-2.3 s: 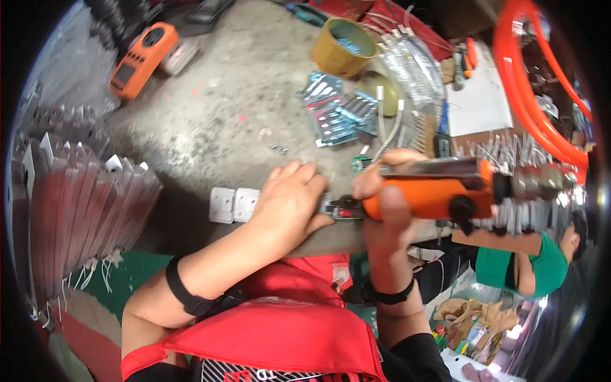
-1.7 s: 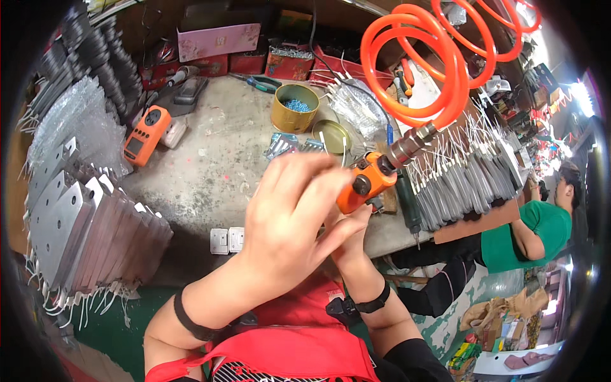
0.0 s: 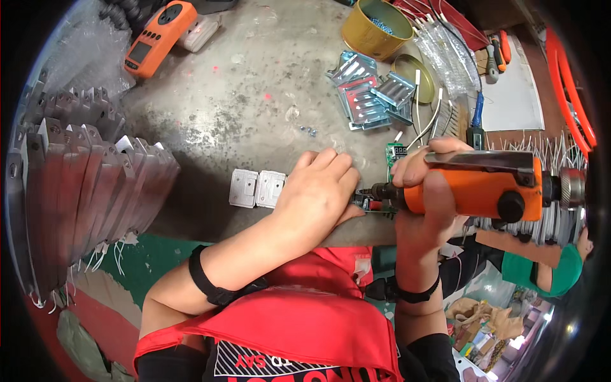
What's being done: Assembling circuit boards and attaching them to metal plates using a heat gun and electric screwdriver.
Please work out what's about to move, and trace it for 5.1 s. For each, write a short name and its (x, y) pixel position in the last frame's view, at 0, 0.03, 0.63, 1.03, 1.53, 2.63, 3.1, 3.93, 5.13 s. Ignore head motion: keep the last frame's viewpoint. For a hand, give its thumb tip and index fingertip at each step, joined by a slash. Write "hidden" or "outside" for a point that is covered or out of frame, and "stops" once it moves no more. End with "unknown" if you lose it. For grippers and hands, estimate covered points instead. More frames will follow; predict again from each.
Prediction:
orange power screwdriver: (473, 189) (471, 189) (477, 198) (532, 299) (512, 265) (505, 281) (515, 271) (513, 258) (460, 219)
green circuit board with wires: (376, 205) (376, 206) (377, 203) (383, 240) (299, 46) (282, 53) stops
green circuit board with wires: (395, 158) (395, 158) (395, 158) (395, 158) (395, 158) (395, 158) (395, 158) (395, 158) (356, 218)
small aluminium heat sink: hidden hidden (361, 195) (363, 214) (258, 56) (255, 69) stops
small blue screw: hidden hidden hidden hidden hidden hidden (360, 215) (406, 211) (332, 189)
left hand: (349, 213)/(356, 181) (350, 212)/(354, 182) (354, 209)/(354, 182) (343, 233)/(368, 203) (278, 69)/(257, 49) (297, 143)/(306, 125) (354, 196)/(351, 188) (390, 214)/(385, 199) (324, 220)/(334, 205)
right hand: (429, 169)/(430, 136) (430, 172)/(431, 139) (435, 189)/(446, 140) (532, 323)/(556, 264) (508, 263)/(512, 224) (501, 279)/(510, 247) (520, 284)/(528, 241) (532, 270)/(537, 232) (443, 237)/(444, 169)

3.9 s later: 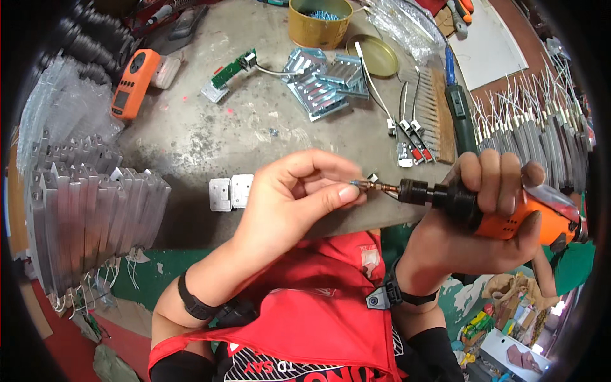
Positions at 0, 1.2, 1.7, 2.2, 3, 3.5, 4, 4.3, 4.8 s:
orange power screwdriver: (511, 214) (391, 172) (382, 180) (362, 160) (355, 146) (561, 267) (539, 262) (522, 255) (517, 244)
green circuit board with wires: (370, 180) (332, 204) (329, 199) (331, 193) (333, 190) (238, 79) (185, 65) stops
green circuit board with wires: (401, 145) (401, 145) (401, 145) (401, 145) (401, 145) (401, 145) (396, 139) (354, 181) (340, 178)
small aluminium heat sink: (297, 186) (297, 186) (297, 186) (306, 183) (309, 181) (209, 96) (176, 84) stops
small blue screw: (354, 182) (270, 175) hidden hidden hidden hidden hidden hidden hidden
left hand: (350, 191)/(343, 178) (303, 213)/(306, 196) (304, 216)/(308, 195) (305, 205)/(299, 170) (310, 204)/(300, 175) (226, 115)/(201, 91) (390, 184)/(403, 159) (324, 199)/(329, 183) (275, 134)/(271, 130)
right hand: (540, 225)/(534, 174) (374, 196)/(369, 125) (340, 197)/(361, 137) (319, 185)/(336, 133) (311, 173)/(326, 121) (566, 300)/(586, 230) (535, 265)/(545, 218) (523, 260)/(531, 221) (513, 253)/(515, 208)

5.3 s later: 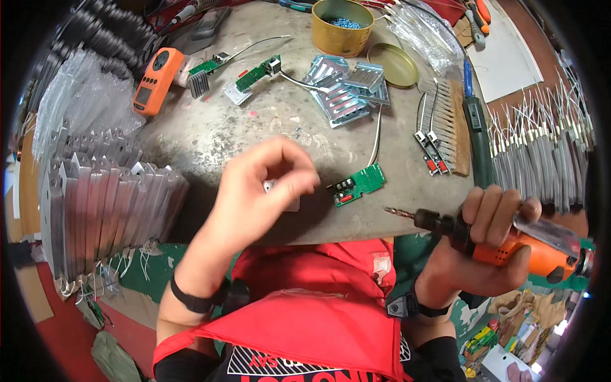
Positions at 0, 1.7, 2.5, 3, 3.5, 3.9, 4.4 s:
orange power screwdriver: (520, 246) (480, 215) (376, 186) (331, 178) (311, 178) (385, 211) (555, 253)
green circuit board with wires: (358, 185) (316, 221) (320, 208) (326, 204) (327, 202) (338, 202) (225, 69)
small aluminium heat sink: (292, 202) (292, 202) (292, 202) (302, 194) (305, 192) (319, 192) (201, 88)
small blue screw: (316, 186) (316, 183) (256, 179) hidden hidden hidden hidden
left hand: (310, 176)/(306, 170) (284, 222)/(291, 207) (295, 213)/(287, 200) (302, 215)/(294, 177) (303, 211)/(292, 178) (317, 212)/(309, 183) (223, 94)/(191, 65)
right hand: (524, 255)/(524, 200) (495, 239)/(481, 147) (316, 210)/(337, 153) (284, 199)/(301, 151) (262, 191)/(289, 152) (307, 215)/(321, 174) (562, 263)/(571, 207)

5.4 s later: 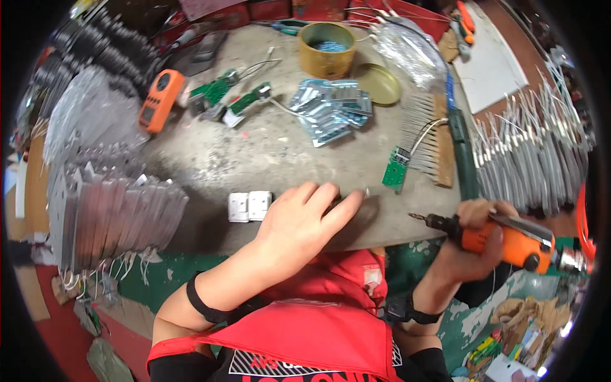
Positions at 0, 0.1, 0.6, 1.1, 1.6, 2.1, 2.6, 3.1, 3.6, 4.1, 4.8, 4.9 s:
orange power screwdriver: (506, 242) (503, 245) (488, 239) (465, 206) (457, 210) (475, 203) (373, 207) (292, 185) (251, 198) (248, 196) (423, 293) (489, 297)
green circuit board with wires: (348, 198) (333, 220) (322, 218) (322, 218) (322, 218) (323, 216) (294, 220) (289, 217) (290, 212) (291, 214) (296, 209) (286, 178)
small aluminium heat sink: (260, 205) (260, 205) (260, 205) (260, 205) (260, 205) (260, 205) (260, 205) (260, 205) (268, 204) (270, 204) (270, 197) (256, 174)
small blue screw: hidden hidden hidden (306, 201) (292, 199) (319, 198) (255, 197) hidden hidden hidden hidden hidden
left hand: (322, 214)/(349, 190) (309, 227)/(333, 201) (283, 156)/(280, 149) (297, 199)/(300, 195) (296, 198)/(299, 191) (304, 217)/(293, 202) (265, 228)/(264, 217) (267, 226)/(264, 215) (273, 220)/(261, 188) (276, 219)/(264, 193) (269, 208)/(259, 180) (258, 191)/(244, 162)
right hand: (500, 231)/(499, 197) (499, 238)/(498, 200) (479, 237)/(480, 190) (489, 206)/(468, 146) (483, 219)/(461, 144) (500, 204)/(482, 143) (351, 205)/(358, 150) (261, 191)/(288, 143) (224, 204)/(251, 161) (221, 202)/(251, 172) (403, 346)/(465, 180) (491, 343)/(538, 219)

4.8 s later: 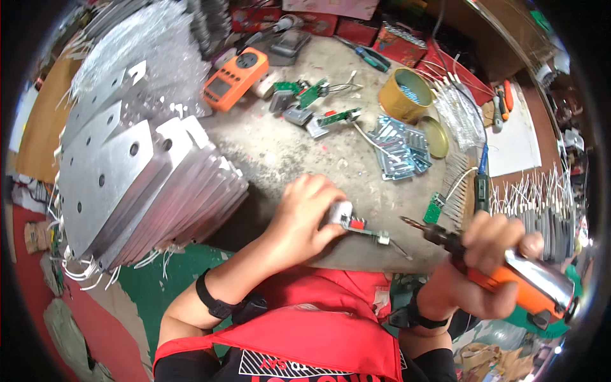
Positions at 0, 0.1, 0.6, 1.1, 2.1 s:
orange power screwdriver: (516, 278) (525, 288) (507, 260) (508, 287) (504, 265)
green circuit board with wires: (364, 229) (364, 200) (332, 104) stops
green circuit board with wires: (434, 208) (434, 208) (434, 208) (390, 225) (407, 232)
small aluminium heat sink: (340, 213) (335, 188) (312, 123) stops
left hand: (335, 223)/(337, 195) (332, 204)/(330, 175) (404, 230)/(403, 209) (357, 233)/(373, 212) (383, 227)/(385, 221)
right hand: (516, 296)/(529, 237) (529, 304)/(544, 256) (506, 251)/(511, 231) (504, 284)/(513, 259) (512, 270)/(516, 232)

